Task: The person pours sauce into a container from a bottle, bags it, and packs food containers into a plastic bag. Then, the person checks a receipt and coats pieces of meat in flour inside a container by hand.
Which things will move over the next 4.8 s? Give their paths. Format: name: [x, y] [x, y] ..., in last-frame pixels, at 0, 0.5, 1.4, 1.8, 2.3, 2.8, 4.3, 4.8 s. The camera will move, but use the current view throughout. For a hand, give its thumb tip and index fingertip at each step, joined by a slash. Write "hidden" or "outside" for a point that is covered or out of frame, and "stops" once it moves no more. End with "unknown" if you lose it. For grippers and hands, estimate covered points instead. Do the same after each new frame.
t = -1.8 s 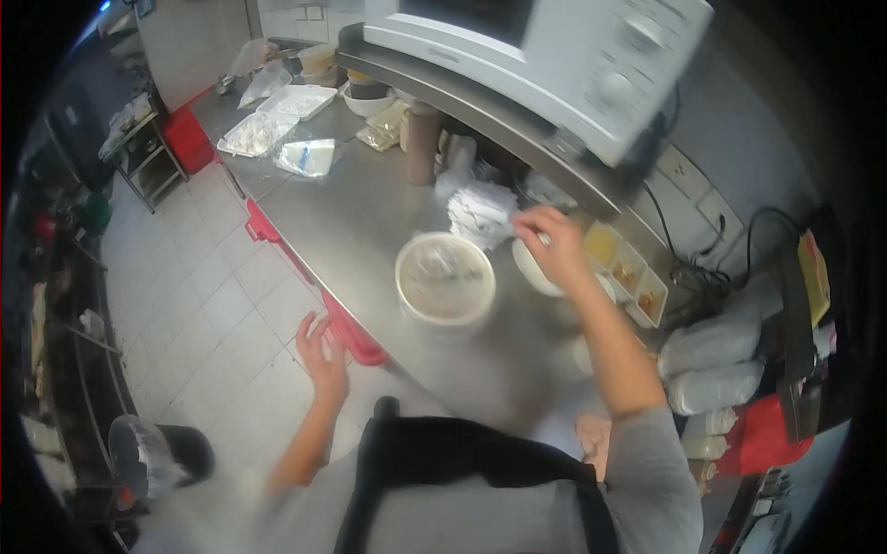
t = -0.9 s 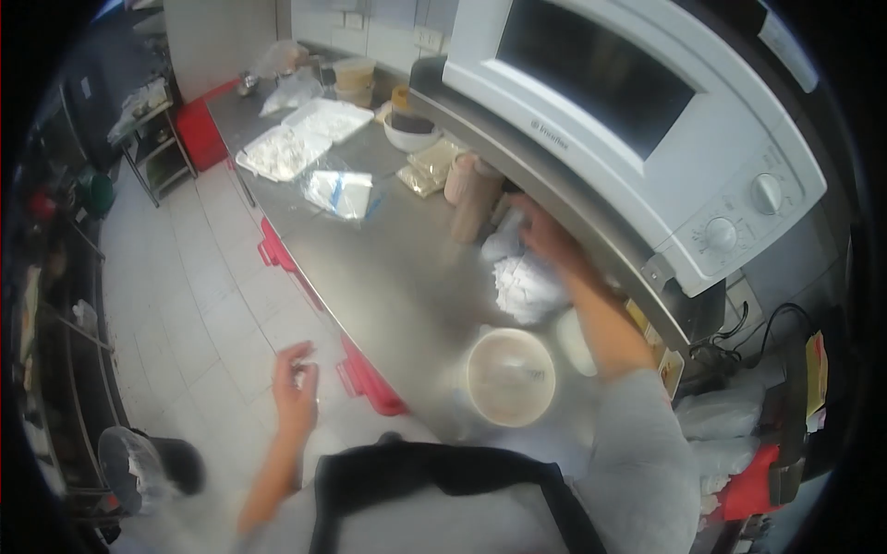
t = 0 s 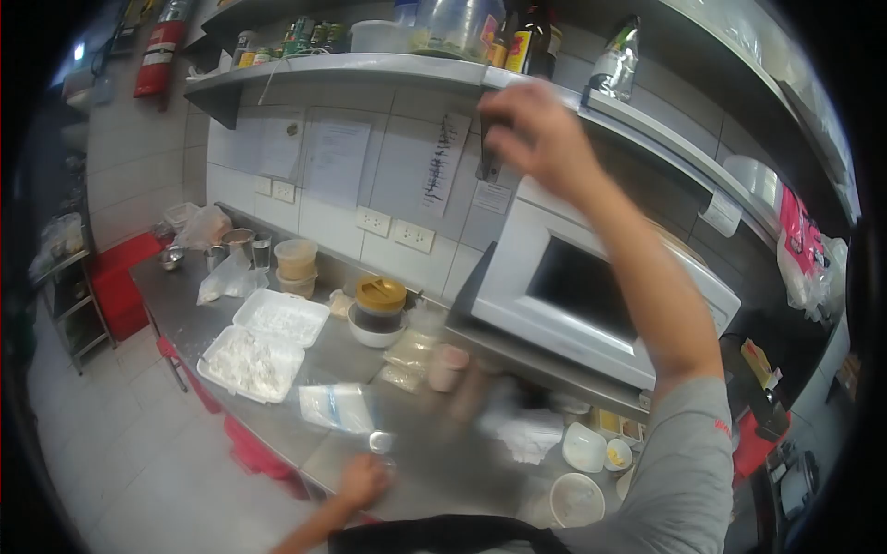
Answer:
dark sauce bottle with yellow label and red cap: [529, 46] [525, 39] [545, 196] [538, 364] [456, 455] [447, 458] [391, 463] [393, 467]
small clear plastic sauce cup: [383, 463] hidden hidden hidden [354, 465] [354, 467] [306, 444] [318, 468]
left hand: [388, 483]/[381, 476] [389, 481]/[382, 472] [384, 472]/[377, 465] [376, 479]/[371, 470] [361, 472]/[357, 464] [364, 473]/[358, 465] [312, 456]/[298, 418] [322, 483]/[312, 446]
right hand: [497, 144]/[490, 108] [513, 61]/[539, 60] [512, 58]/[509, 64] [555, 389]/[543, 334] [427, 474]/[467, 449] [479, 420]/[493, 403] [404, 487]/[397, 444] [423, 480]/[393, 448]

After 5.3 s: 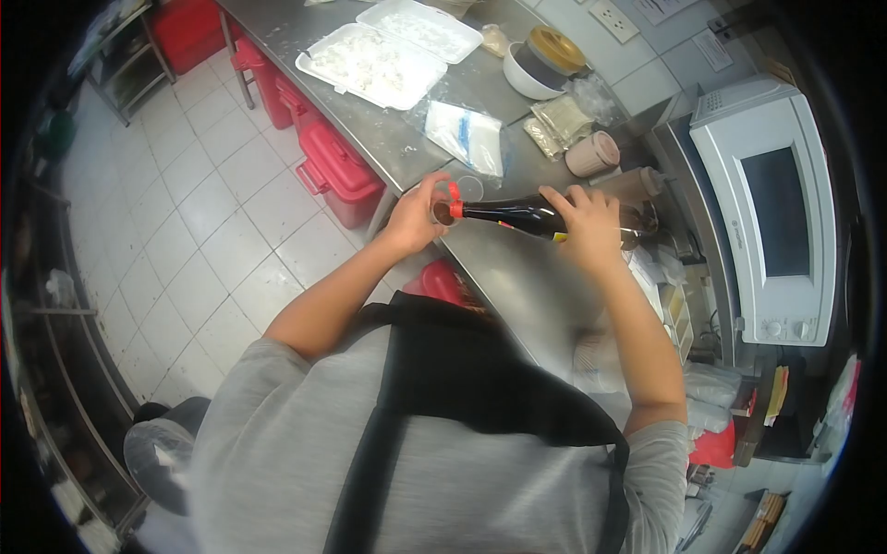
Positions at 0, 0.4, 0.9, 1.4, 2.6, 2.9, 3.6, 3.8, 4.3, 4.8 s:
dark sauce bottle with yellow label and red cap: [543, 216] [560, 212] [583, 219] [578, 235] [630, 261] [617, 261] hidden hidden hidden hidden
small clear plastic sauce cup: [442, 211] [454, 216] [478, 219] [500, 184] [514, 220] [510, 219] [510, 215] [509, 213] [506, 208] [503, 202]
left hand: [444, 228]/[446, 178] [456, 236]/[457, 183] [479, 237]/[484, 183] [497, 206]/[503, 150] [498, 236]/[511, 194] [496, 235]/[506, 196] [499, 236]/[512, 196] [497, 235]/[511, 198] [496, 226]/[512, 192] [499, 225]/[514, 187]
right hand: [571, 235]/[547, 190] [596, 223]/[567, 185] [620, 229]/[591, 191] [585, 268]/[593, 215] [667, 242]/[689, 241] [647, 238]/[679, 241] unknown

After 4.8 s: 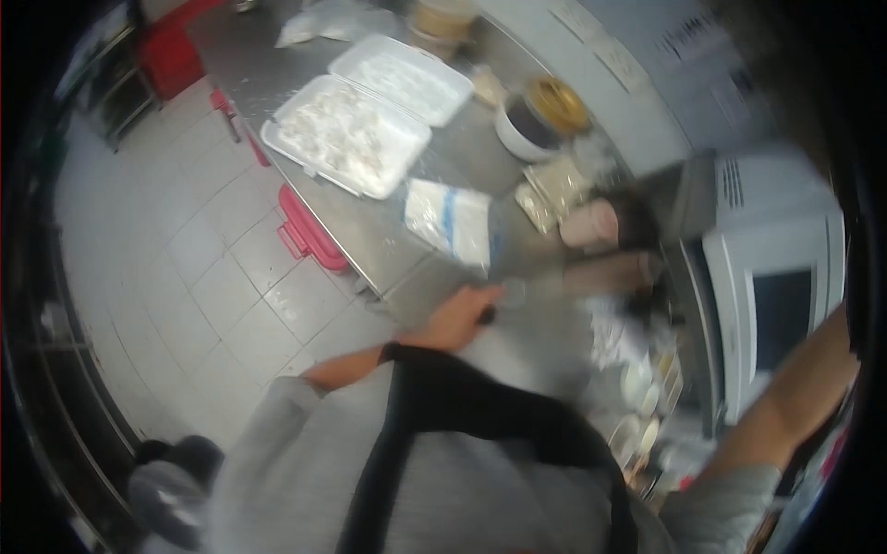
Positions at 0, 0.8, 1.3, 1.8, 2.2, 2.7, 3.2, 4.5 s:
small clear plastic sauce cup: [485, 314] [491, 331] [481, 320] [505, 444] [587, 469] [596, 464] stops
small round clear lid: [511, 292] [491, 326] [486, 315] [510, 444] [589, 469] [597, 463] stops
small clear plastic bag: hidden hidden hidden hidden hidden hidden [712, 491] [599, 515]
left hand: [482, 326]/[500, 288] [497, 352]/[515, 305] [490, 323]/[493, 307] [498, 372]/[502, 354] [573, 414]/[581, 393] [634, 484]/[649, 466] [660, 522]/[672, 494] [590, 512]/[596, 504]

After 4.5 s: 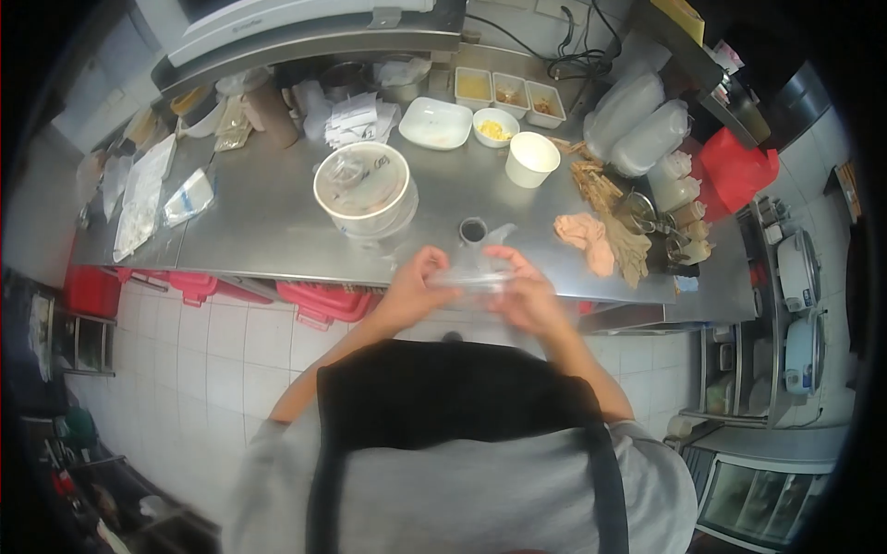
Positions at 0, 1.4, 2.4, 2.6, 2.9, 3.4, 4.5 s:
small clear plastic sauce cup: [473, 231] [477, 222] [489, 265] [490, 266] [484, 261] [501, 248] [497, 249]
small round clear lid: [473, 229] [477, 219] [487, 263] [488, 264] [492, 257] [499, 246] hidden
small clear plastic bag: [471, 277] [469, 266] [489, 257] [498, 259] [500, 251] [518, 238] [509, 248]
left hand: [448, 283]/[441, 265] [465, 291]/[457, 259] [491, 280]/[477, 246] [496, 278]/[490, 258] [497, 273]/[495, 260] [501, 233]/[505, 224] [509, 250]/[503, 237]
right hand: [502, 288]/[489, 251] [497, 233]/[494, 227] [514, 268]/[513, 268] [513, 259]/[509, 248] [531, 239]/[521, 219] [508, 265]/[496, 244] [531, 250]/[523, 243]

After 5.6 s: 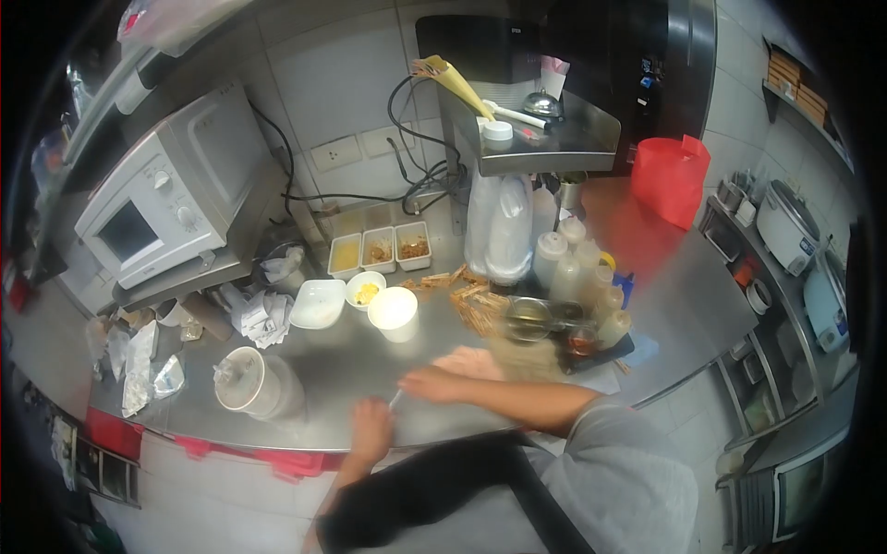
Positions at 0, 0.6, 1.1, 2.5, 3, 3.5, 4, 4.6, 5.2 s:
small clear plastic sauce cup: hidden hidden hidden [387, 403] hidden hidden hidden hidden [373, 382]
small clear plastic bag: [394, 402] [388, 405] [382, 408] [386, 402] [389, 414] [371, 407] [349, 398] [388, 404] [375, 380]
left hand: [391, 415]/[386, 410] [406, 423]/[410, 422] [378, 408]/[377, 400] [379, 407]/[370, 402] [379, 418]/[373, 409] [387, 416]/[387, 409] [348, 415]/[341, 404] [397, 416]/[394, 407] [388, 379]/[389, 368]
right hand: [399, 388]/[408, 393] [382, 400]/[379, 399] [388, 401]/[386, 399] [385, 404]/[379, 378] [386, 418]/[386, 413] [384, 412]/[381, 410] [345, 402]/[342, 398] [391, 405]/[398, 406] [588, 249]/[586, 243]

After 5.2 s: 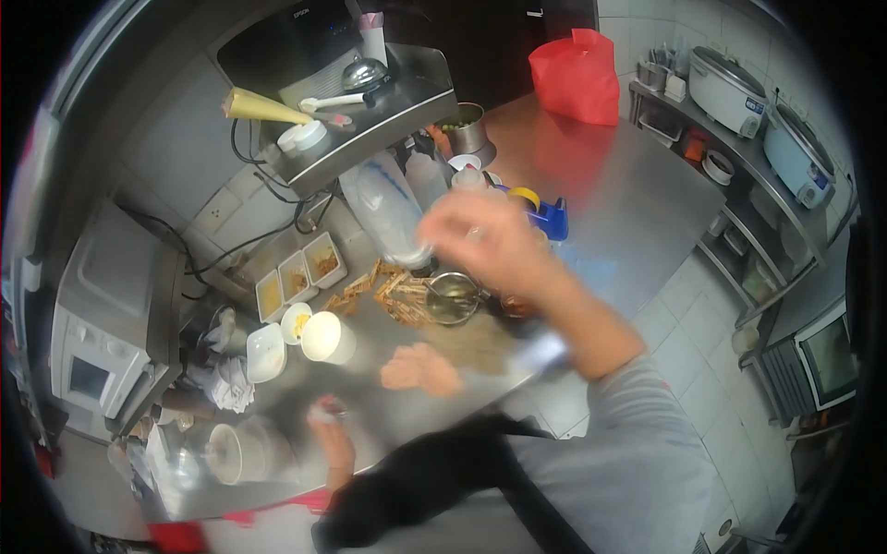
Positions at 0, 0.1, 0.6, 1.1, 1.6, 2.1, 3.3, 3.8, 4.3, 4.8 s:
small clear plastic sauce cup: [330, 414] [319, 412] [338, 417] [338, 417] [338, 417] [349, 435] [352, 402] stops
small clear plastic bag: [330, 413] [319, 410] [335, 412] [335, 412] [335, 412] [344, 430] [349, 399] stops
red-handled scissors: hidden hidden hidden [461, 264] [379, 406] [391, 439] [542, 190] [498, 169] hidden hidden
left hand: [333, 413]/[332, 400] [325, 413]/[322, 398] [304, 430]/[286, 417] [367, 397]/[395, 378] [367, 428]/[356, 402] [330, 434]/[327, 414] [345, 399]/[336, 388] [387, 460]/[386, 453] [485, 450]/[477, 441] [494, 438]/[480, 441]
right hand: [431, 238]/[427, 230] [471, 142]/[468, 137] [475, 155]/[476, 150] [493, 293]/[493, 280] [393, 426]/[388, 399] [410, 463]/[399, 438] [566, 211]/[557, 191] [500, 169]/[507, 163] [478, 125]/[474, 112] [443, 133]/[435, 127]

